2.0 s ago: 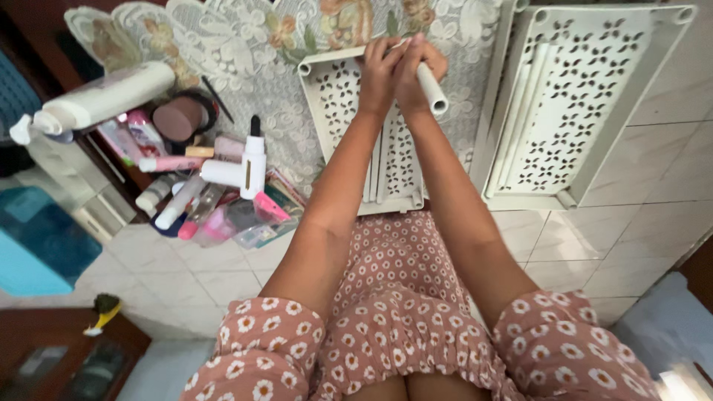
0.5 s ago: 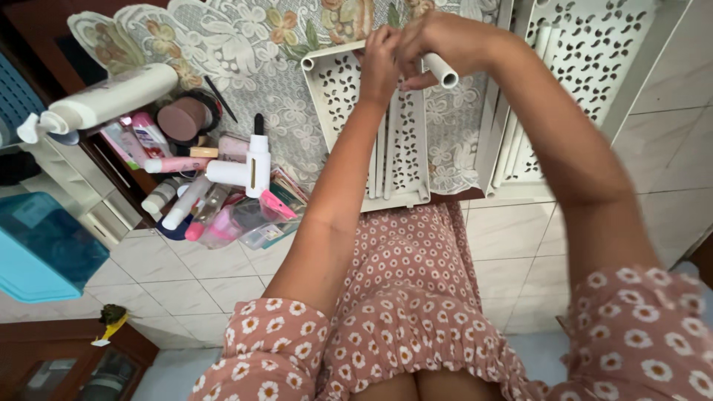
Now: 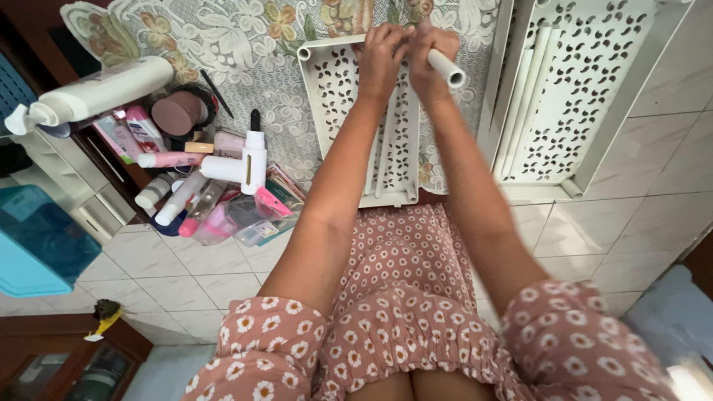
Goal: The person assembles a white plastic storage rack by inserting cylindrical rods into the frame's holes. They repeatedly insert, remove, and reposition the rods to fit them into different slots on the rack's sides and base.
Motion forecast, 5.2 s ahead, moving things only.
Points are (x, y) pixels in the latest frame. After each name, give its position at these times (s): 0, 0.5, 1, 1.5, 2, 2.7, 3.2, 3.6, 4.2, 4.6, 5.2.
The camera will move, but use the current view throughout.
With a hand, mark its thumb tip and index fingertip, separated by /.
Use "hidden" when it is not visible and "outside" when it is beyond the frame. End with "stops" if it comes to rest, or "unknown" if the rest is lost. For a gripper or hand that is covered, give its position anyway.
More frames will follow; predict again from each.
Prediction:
left hand: (408, 46)/(410, 30) (411, 54)/(409, 29) (394, 35)/(405, 18) (391, 36)/(399, 26) (392, 43)/(406, 23) (390, 41)/(399, 29) (400, 45)/(403, 29) (395, 44)/(402, 27) (394, 44)/(403, 31) stops
right hand: (422, 25)/(414, 52) (413, 76)/(424, 65) (400, 53)/(431, 64) (442, 27)/(420, 61) (414, 117)/(420, 109) (435, 31)/(419, 64) (423, 108)/(423, 90) (401, 56)/(429, 71) (404, 83)/(413, 79) (396, 81)/(420, 82) (425, 29)/(408, 54)

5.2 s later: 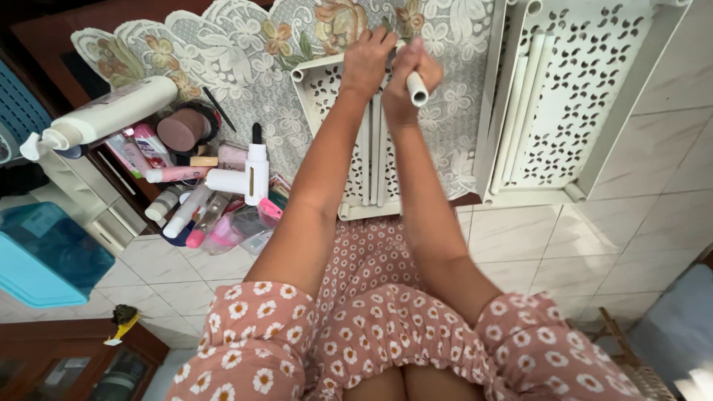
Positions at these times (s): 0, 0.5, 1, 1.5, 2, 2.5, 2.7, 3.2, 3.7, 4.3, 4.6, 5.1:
white perforated plastic tray: (363, 136) (365, 135) (364, 132) (367, 135) (367, 134) (367, 134) (367, 134) (367, 134) (367, 131) (380, 123) stops
white plastic rod: (411, 76) (414, 93) (415, 76) (423, 78) (420, 71) stops
white plastic rod: (382, 151) (382, 151) (382, 151) (382, 151) (382, 151) (380, 157) (381, 158) (348, 160) (339, 151) (298, 132) (254, 150) (224, 143)
left hand: (384, 52)/(391, 40) (404, 60)/(399, 43) (389, 48)/(395, 32) (379, 73)/(385, 37) (371, 153)/(358, 129) (374, 154)/(363, 129) (369, 156)/(363, 132) (362, 186)/(364, 172) (316, 152)/(320, 141) (331, 123)/(314, 107) (330, 125)/(312, 105) (314, 74)/(291, 50)
right hand: (414, 44)/(398, 68) (394, 134)/(409, 122) (413, 51)/(413, 77) (419, 70)/(434, 63) (390, 152)/(398, 143) (387, 149)/(397, 140) (389, 153)/(396, 141) (368, 151)/(367, 135) (352, 118)/(351, 124) (345, 83)/(338, 88) (296, 103)/(296, 103) (262, 105)/(269, 100)

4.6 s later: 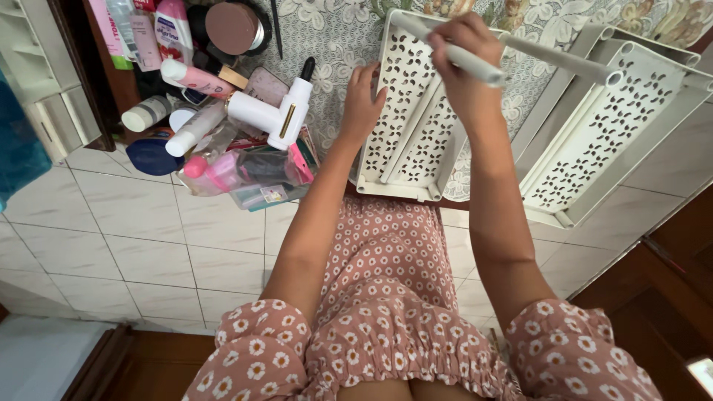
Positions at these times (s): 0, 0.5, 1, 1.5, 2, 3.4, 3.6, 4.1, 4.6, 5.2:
white plastic rod: (448, 49) (412, 30) (413, 34) (409, 31) (415, 6) (402, 10) (406, 17) (403, 18) (400, 15) (407, 22)
left hand: (385, 91)/(377, 64) (391, 36)/(388, 0) (400, 25)/(400, 10) (403, 25)/(399, 5) (381, 20)/(382, 10) (389, 50)/(389, 11) (390, 31)/(384, 6) (380, 26)/(381, 5) (396, 27)/(386, 3) (389, 20)/(361, 7)
right hand: (435, 39)/(434, 38) (394, 25)/(405, 25) (390, 59)/(386, 35) (382, 36)/(403, 60) (390, 76)/(378, 52) (370, 80)/(384, 68) (358, 51)/(377, 57) (382, 10)/(377, 33) (387, 77)/(388, 67) (381, 7)/(382, 27)

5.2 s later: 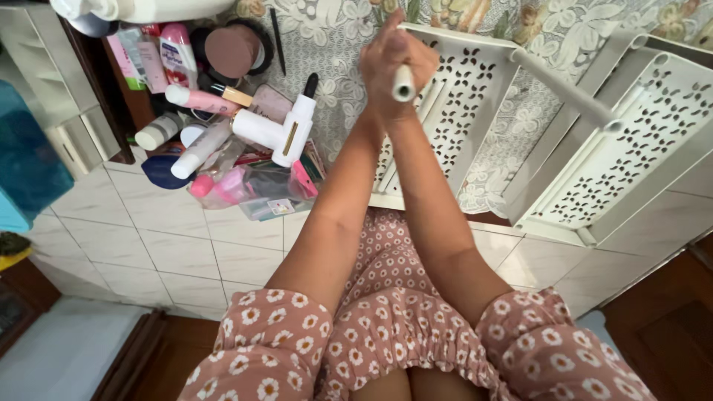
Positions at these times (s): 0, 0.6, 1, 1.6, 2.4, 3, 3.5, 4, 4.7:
white plastic rod: (402, 63) (403, 60) (403, 61) (405, 64) (403, 63) (392, 63) (386, 70) stops
left hand: (397, 36)/(368, 24) (400, 52)/(401, 28) (405, 44)/(400, 21) (400, 35)/(405, 26) (407, 34)/(402, 20) (392, 60)/(394, 40) (370, 52)/(393, 38) (364, 54)/(380, 46) (367, 51)/(388, 35)
right hand: (381, 38)/(385, 54) (395, 117)/(378, 103) (379, 57)/(398, 73) (395, 105)/(372, 69) (403, 34)/(396, 57) (382, 114)/(380, 106) (380, 41)/(377, 64) (379, 90)/(376, 73) (361, 38)/(377, 65)

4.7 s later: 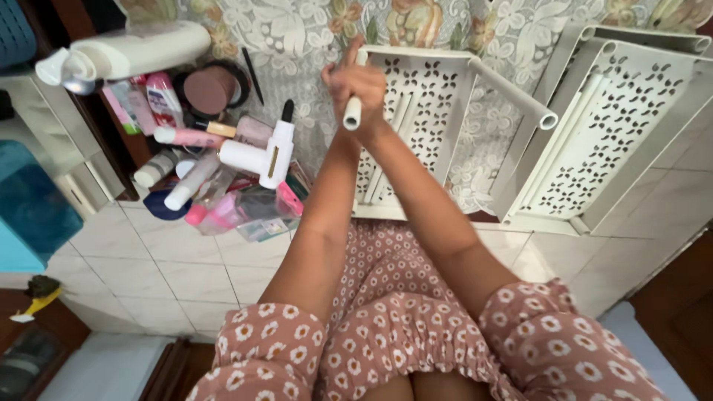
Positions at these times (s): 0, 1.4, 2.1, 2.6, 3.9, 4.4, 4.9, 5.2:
white perforated plastic tray: (405, 136) (408, 138) (409, 134) (404, 139) (399, 112) (404, 110) (391, 120) (391, 120)
white plastic rod: (356, 92) (359, 85) (362, 75) (367, 68) (346, 9) (346, 9) (346, 9) hidden
white plastic rod: (385, 147) (385, 147) (385, 147) (385, 147) (385, 147) (398, 120) (413, 160) (413, 192)
left hand: (338, 80)/(355, 61) (352, 75)/(361, 57) (353, 58)/(361, 41) (359, 110)/(342, 73) (358, 140)/(338, 114) (371, 184)/(366, 159) (384, 150)/(389, 139) (408, 168)/(408, 150)
right hand: (320, 76)/(342, 95) (316, 80)/(347, 98) (330, 65)/(339, 80) (328, 93)/(346, 91) (397, 128)/(402, 118) (376, 160)/(383, 145) (405, 197)/(408, 183) (417, 245)/(420, 230)

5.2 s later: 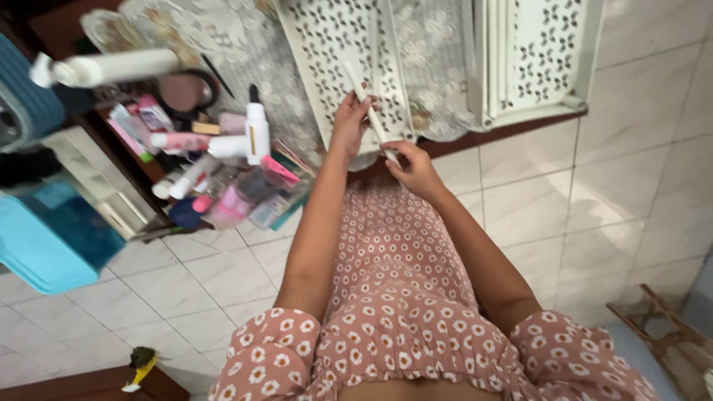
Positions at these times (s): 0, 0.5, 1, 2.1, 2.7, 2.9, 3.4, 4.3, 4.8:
white perforated plastic tray: (348, 60) (348, 60) (356, 92) (360, 101) (357, 104) (355, 105) (350, 102) (345, 98) (345, 99)
white plastic rod: (372, 115) (432, 168) (444, 184) (431, 171) (433, 171) (427, 169) stops
left hand: (367, 99)/(366, 85) (417, 137)/(419, 133) (399, 156)/(400, 139) (405, 154)/(403, 139) (399, 155)/(400, 140) (399, 154)/(398, 141) (397, 149)/(399, 137) (392, 151)/(395, 138) (393, 153)/(396, 139)
right hand: (388, 163)/(385, 146) (439, 209)/(440, 203) (456, 205)/(452, 207) (429, 193)/(425, 186) (428, 185)/(436, 176) (420, 181)/(428, 174) (419, 211)/(419, 194) (405, 191)/(414, 180) (406, 189)/(419, 189)

